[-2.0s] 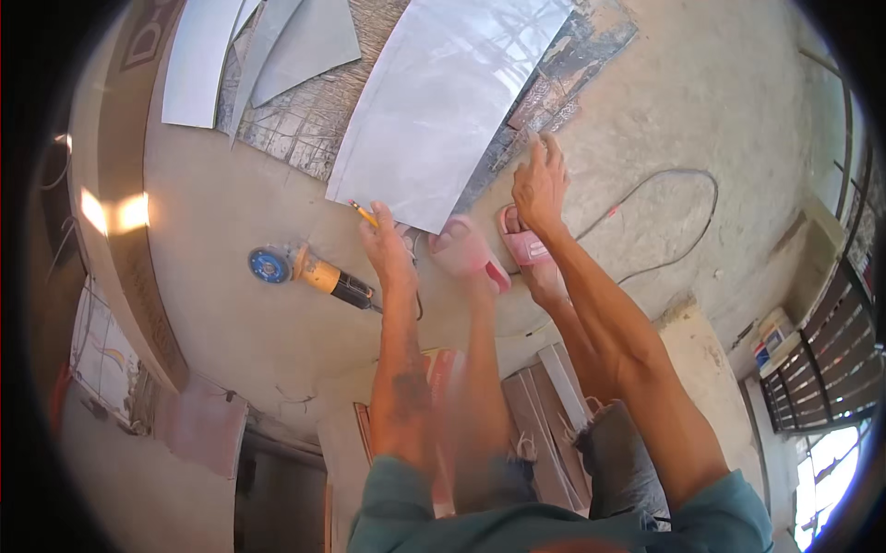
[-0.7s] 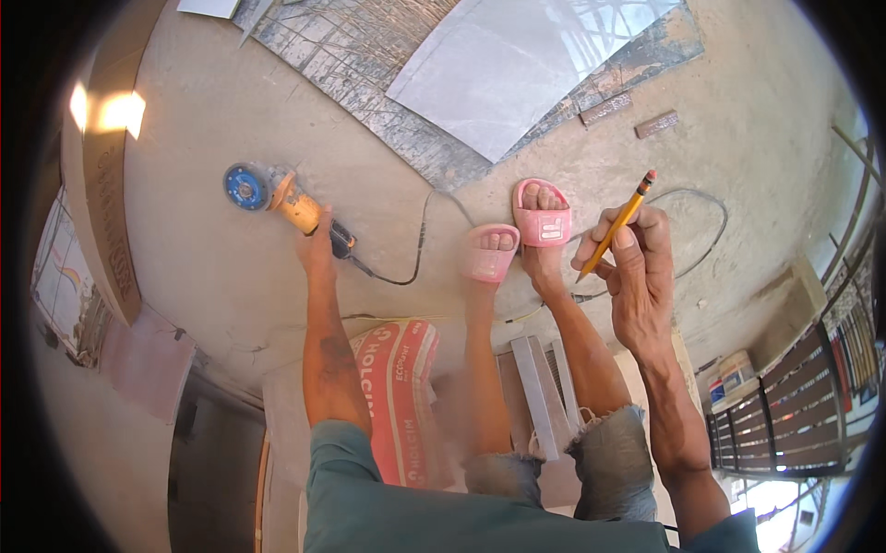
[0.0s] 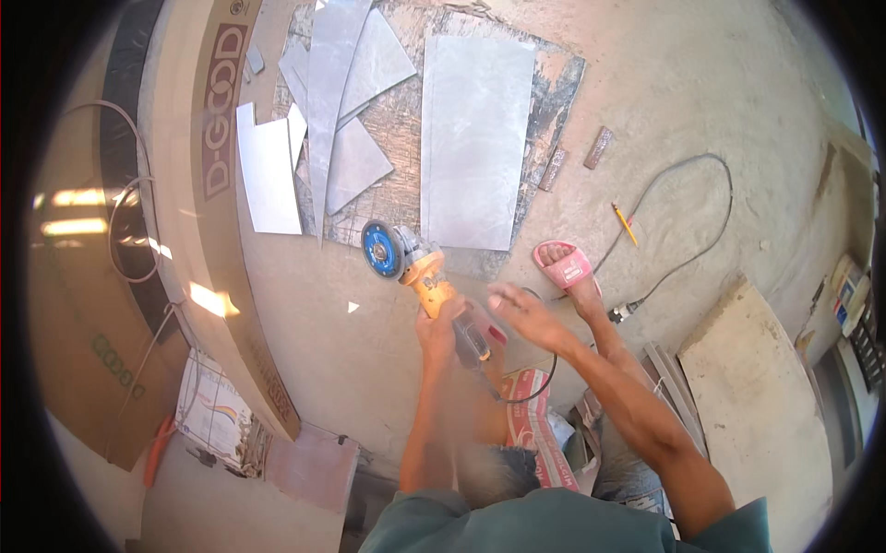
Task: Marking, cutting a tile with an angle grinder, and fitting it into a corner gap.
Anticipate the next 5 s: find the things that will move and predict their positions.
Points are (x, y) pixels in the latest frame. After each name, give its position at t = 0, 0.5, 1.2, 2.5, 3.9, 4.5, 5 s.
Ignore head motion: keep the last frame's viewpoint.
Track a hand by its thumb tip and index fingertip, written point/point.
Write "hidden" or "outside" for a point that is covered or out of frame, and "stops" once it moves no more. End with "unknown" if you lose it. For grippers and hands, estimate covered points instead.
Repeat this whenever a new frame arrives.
orange angle grinder with blue disc: (431, 286) (411, 203) (386, 95) (403, 72) (400, 63) stops
left hand: (451, 297)/(447, 293) (423, 217)/(428, 219) (398, 106)/(382, 95) (411, 79)/(400, 76) (412, 67)/(379, 67) (414, 68)/(378, 64) (414, 74)/(376, 70)
right hand: (491, 307)/(495, 287) (447, 295)/(418, 275) (369, 178)/(393, 141) (380, 140)/(413, 119) (373, 132)/(406, 118) (447, 127)/(478, 104) (494, 130)/(520, 108)

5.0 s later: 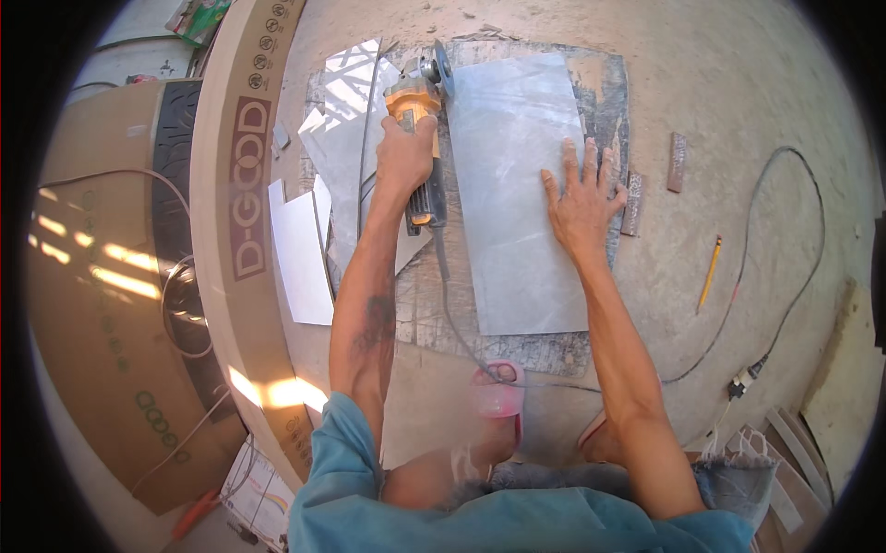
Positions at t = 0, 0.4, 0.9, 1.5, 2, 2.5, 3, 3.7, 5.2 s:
orange angle grinder with blue disc: (415, 118) (417, 121) (420, 134) (420, 149) (420, 157) (422, 173) (425, 189) (428, 212) (427, 188)
left hand: (431, 116)/(394, 125) (435, 125)/(398, 135) (438, 139)/(398, 144) (438, 149)/(398, 155) (441, 162)/(402, 167) (442, 182)/(403, 183) (447, 200)/(405, 198) (449, 223)/(410, 221) (439, 195)/(413, 200)
right hand: (546, 174)/(570, 141) (560, 175)/(586, 147) (519, 207)/(534, 178) (413, 250)/(446, 197) (416, 260)/(449, 208) (425, 274)/(444, 225) (421, 294)/(453, 243) (426, 311)/(458, 258) (416, 285)/(457, 219)

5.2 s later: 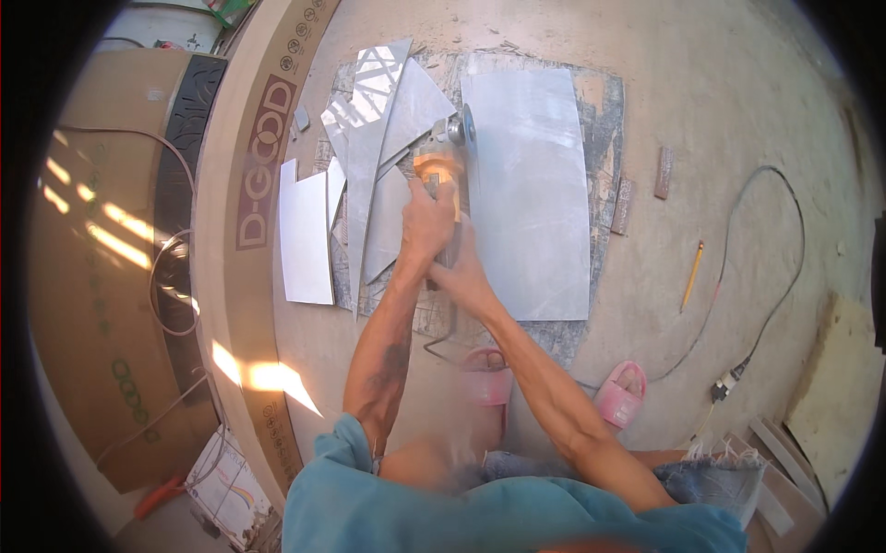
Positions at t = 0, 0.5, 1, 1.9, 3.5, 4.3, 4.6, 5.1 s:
orange angle grinder with blue disc: (439, 174) (434, 118) (433, 94) (436, 119) (440, 163) (441, 176) (442, 181) (442, 189)
left hand: (449, 181)/(423, 186) (445, 116)/(419, 128) (448, 94)/(410, 103) (453, 124)/(412, 129) (459, 171)/(424, 172) (459, 184)/(424, 185) (461, 191)/(426, 190) (462, 200)/(428, 201)
right hand: (419, 260)/(461, 207) (424, 188)/(453, 151) (419, 161)/(451, 133) (427, 192)/(451, 158) (436, 243)/(451, 201) (438, 254)/(458, 211) (438, 265)/(461, 222) (440, 273)/(463, 229)

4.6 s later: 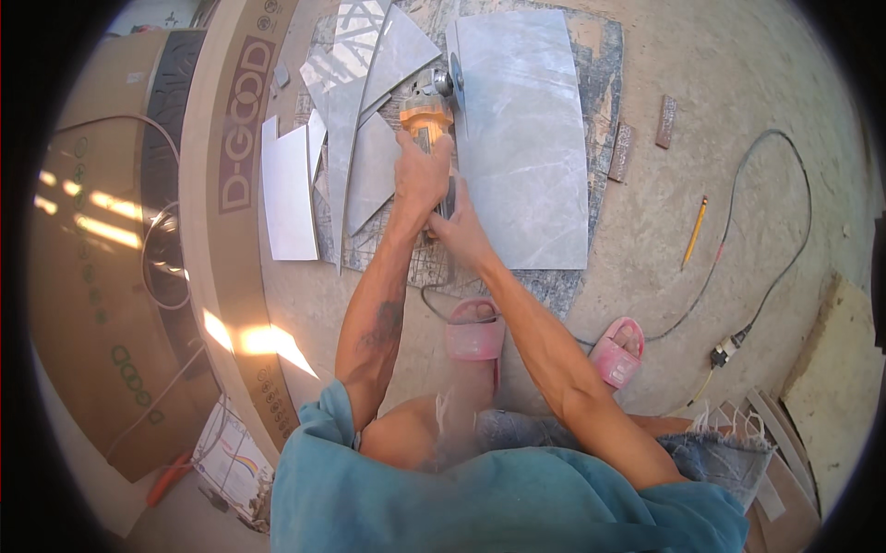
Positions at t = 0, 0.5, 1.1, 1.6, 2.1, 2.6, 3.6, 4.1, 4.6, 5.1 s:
orange angle grinder with blue disc: (426, 126) (427, 134) (430, 145) (430, 152) (431, 159) (430, 176) (431, 200) (430, 217) (430, 226) (425, 161)
left hand: (446, 135)/(411, 137) (448, 145)/(413, 148) (451, 154)/(415, 155) (449, 163)/(417, 166) (451, 170)/(418, 172) (449, 187)/(419, 188) (452, 212)/(417, 203) (449, 227)/(417, 216) (450, 237)/(421, 228) (447, 170)/(413, 173)
right hand: (423, 213)/(448, 168) (425, 222)/(450, 176) (427, 231)/(452, 184) (427, 239)/(455, 195) (428, 246)/(456, 203) (425, 262)/(452, 214) (491, 257)/(495, 228) (526, 267)/(531, 230) stops

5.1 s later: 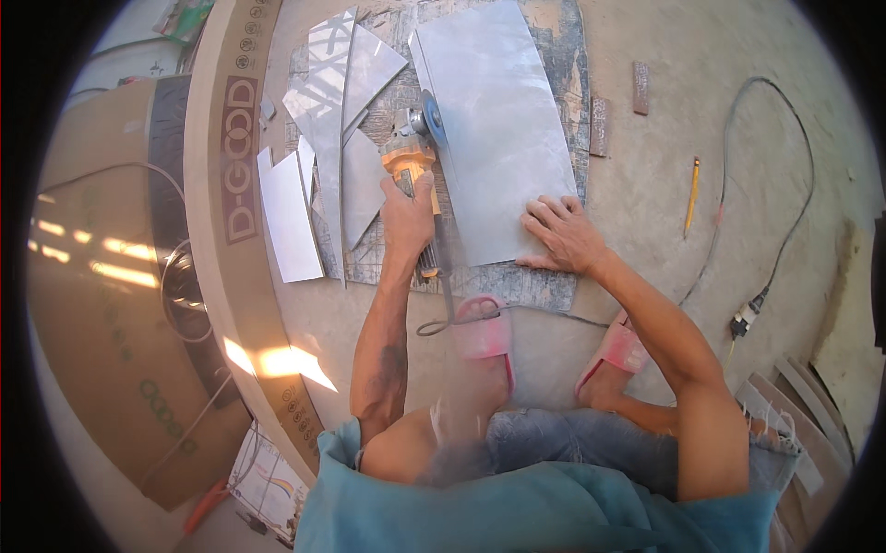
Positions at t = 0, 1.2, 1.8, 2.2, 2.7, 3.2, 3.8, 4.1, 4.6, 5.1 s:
orange angle grinder with blue disc: (408, 169) (419, 207) (427, 207) (408, 256) (400, 176) (394, 112) (399, 114) (400, 108) (405, 110) (405, 122)
large grey tile: (496, 127) (494, 140) (503, 112) (493, 138) (485, 49) (490, 57) stops
left hand: (429, 174)/(400, 182) (441, 213)/(412, 214) (447, 219)/(414, 213) (421, 251)/(408, 237) (419, 181)/(397, 175) (411, 120)/(389, 119) (413, 124)/(394, 125) (415, 114)/(396, 119) (420, 115)/(395, 119) (423, 126)/(395, 127)
right hand: (522, 258)/(528, 216) (523, 258)/(518, 217) (527, 249)/(516, 207) (519, 277)/(508, 242) (501, 141)/(503, 103) (506, 138)/(519, 92) (506, 167)/(508, 110) (512, 164)/(512, 108) stops

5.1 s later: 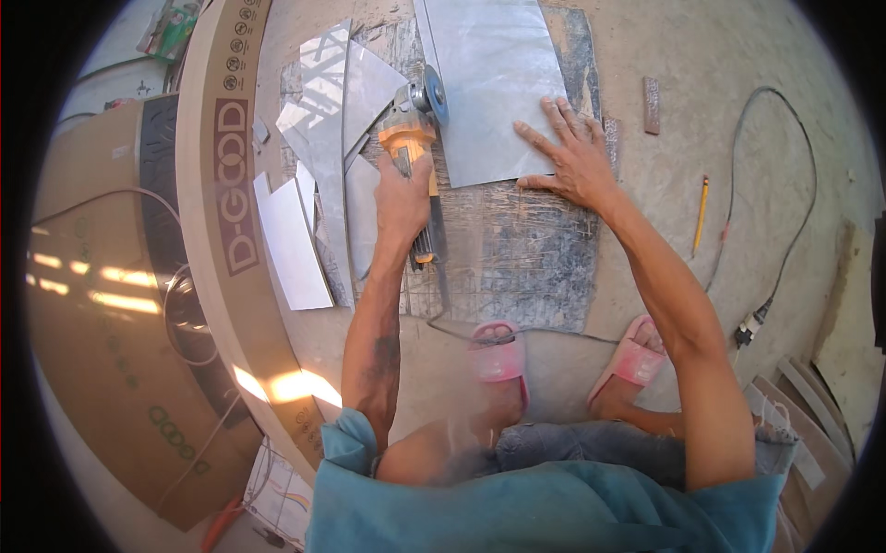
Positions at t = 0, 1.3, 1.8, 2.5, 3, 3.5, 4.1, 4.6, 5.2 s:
orange angle grinder with blue disc: (408, 149) (412, 187) (411, 191) (414, 208) (417, 224) (418, 237) (420, 249) (424, 248) (424, 234)
left hand: (428, 154)/(397, 154) (430, 187)/(404, 186) (432, 196)/(405, 192) (433, 211)/(413, 211) (434, 231)/(411, 223) (437, 246)/(417, 237) (436, 263)/(418, 245) (441, 262)/(425, 249) (439, 247)/(422, 236)

